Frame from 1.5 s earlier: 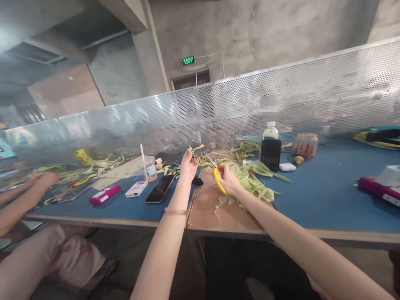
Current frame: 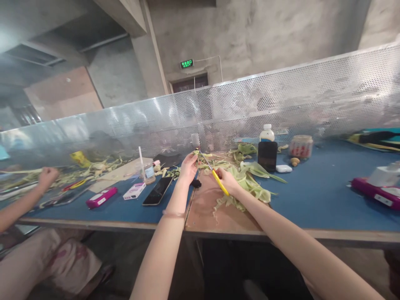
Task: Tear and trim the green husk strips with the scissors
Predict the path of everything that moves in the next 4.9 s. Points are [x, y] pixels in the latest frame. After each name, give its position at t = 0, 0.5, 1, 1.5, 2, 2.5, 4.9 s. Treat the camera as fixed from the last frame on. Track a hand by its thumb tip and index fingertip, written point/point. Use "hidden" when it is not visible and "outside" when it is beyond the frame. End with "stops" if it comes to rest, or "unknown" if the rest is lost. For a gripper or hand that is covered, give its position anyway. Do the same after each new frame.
scissors with yellow and red handles: [214, 172] [208, 177] [209, 178] [204, 178] [214, 171] [214, 172] [227, 183]
small green husk piece: [197, 152] [185, 158] [186, 159] [180, 159] [194, 158] [195, 158] [198, 159]
left hand: [198, 157]/[195, 154] [184, 162]/[181, 158] [187, 166]/[182, 161] [180, 163]/[177, 159] [195, 163]/[193, 158] stops
right hand: [211, 176]/[217, 178] [206, 181]/[211, 181] [207, 182]/[210, 177] [204, 185]/[208, 175] [214, 177]/[220, 171] [214, 177]/[220, 172] unknown

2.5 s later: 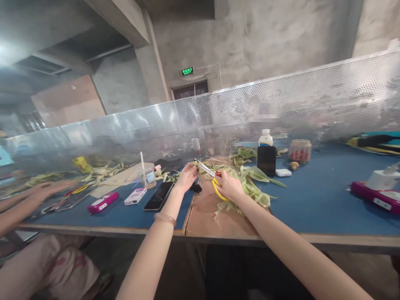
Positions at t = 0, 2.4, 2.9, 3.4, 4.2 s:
scissors with yellow and red handles: [214, 177] [227, 188] [227, 188] [227, 188] [227, 179]

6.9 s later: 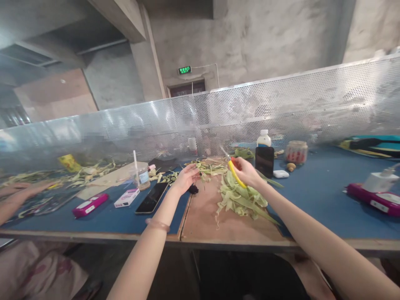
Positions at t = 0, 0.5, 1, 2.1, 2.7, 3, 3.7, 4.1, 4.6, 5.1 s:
scissors with yellow and red handles: [231, 164] [220, 176] [221, 177] [220, 177] [222, 172] [219, 178] stops
right hand: [230, 167]/[231, 165] [221, 182]/[223, 176] [221, 182]/[223, 177] [220, 183]/[222, 175] [221, 178]/[223, 169] [220, 184]/[223, 176] stops

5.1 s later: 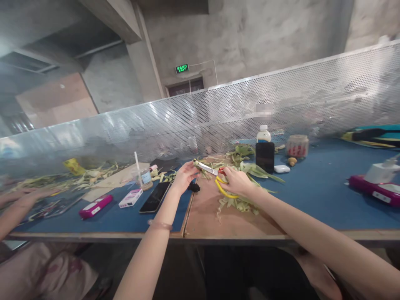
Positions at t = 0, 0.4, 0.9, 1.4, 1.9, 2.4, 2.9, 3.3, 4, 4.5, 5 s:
scissors with yellow and red handles: [218, 175] [218, 175] [218, 175] [218, 175] [217, 176] [217, 176] [226, 166] [232, 163] [224, 169] [217, 177] [218, 176]
right hand: [219, 181]/[222, 174] [218, 181]/[223, 174] [218, 181]/[222, 174] [218, 181]/[222, 175] [218, 182]/[223, 174] [218, 182]/[223, 175] [224, 172]/[228, 166] [230, 166]/[234, 170] [224, 175]/[228, 167] [217, 183]/[221, 176] [218, 183]/[221, 174]

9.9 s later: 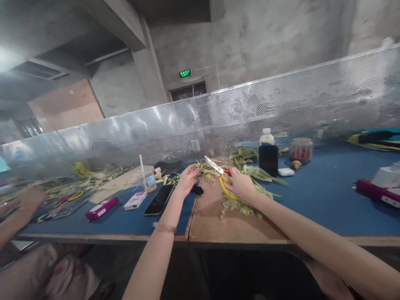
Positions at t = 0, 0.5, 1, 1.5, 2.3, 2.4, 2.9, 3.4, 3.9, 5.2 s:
small green husk piece: [199, 167] [197, 171] [200, 168] [200, 168] [200, 169] [200, 169] [201, 168] [199, 170] [200, 171] [200, 176]
left hand: [199, 172]/[198, 166] [200, 172]/[199, 168] [201, 173]/[200, 169] [201, 174]/[199, 170] [202, 175]/[200, 171] [203, 175]/[200, 172] [202, 175]/[201, 170] [200, 173]/[199, 167] [200, 172]/[201, 167] [203, 178]/[204, 176]

